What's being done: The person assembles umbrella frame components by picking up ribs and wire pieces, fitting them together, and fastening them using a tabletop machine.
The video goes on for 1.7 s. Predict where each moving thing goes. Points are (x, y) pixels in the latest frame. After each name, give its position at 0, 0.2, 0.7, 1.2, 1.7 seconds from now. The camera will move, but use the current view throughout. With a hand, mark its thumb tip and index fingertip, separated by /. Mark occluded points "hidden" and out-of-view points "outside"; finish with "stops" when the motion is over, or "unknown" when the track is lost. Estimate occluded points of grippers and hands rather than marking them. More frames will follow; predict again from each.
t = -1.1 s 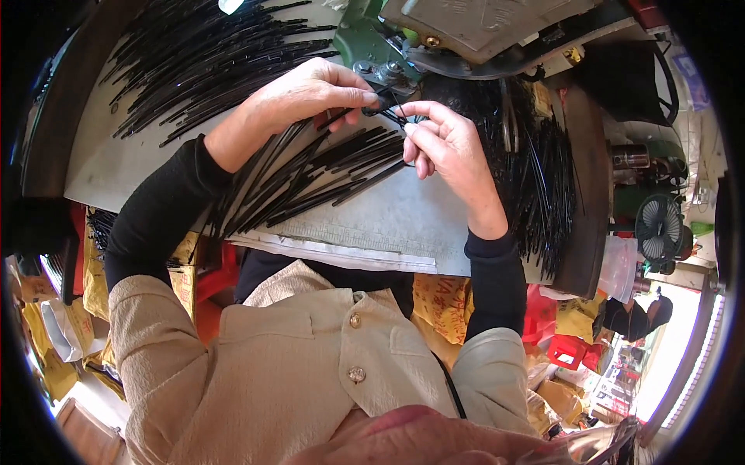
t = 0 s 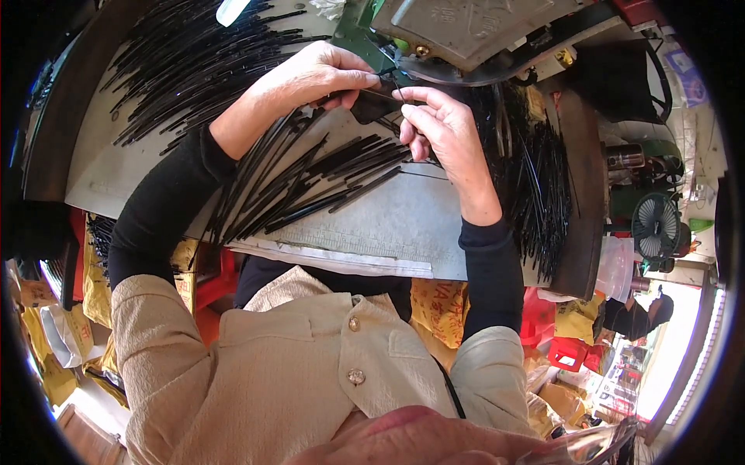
short black metal strut: hidden hidden hidden (399, 125) (423, 139)
left hand: (376, 77)/(374, 87) (377, 77)/(375, 87) (379, 82)/(379, 94) (327, 84)/(324, 78) (273, 95)/(272, 92)
right hand: (409, 108)/(397, 99) (410, 109)/(397, 100) (435, 97)/(424, 87) (448, 93)/(432, 87) (445, 92)/(427, 88)

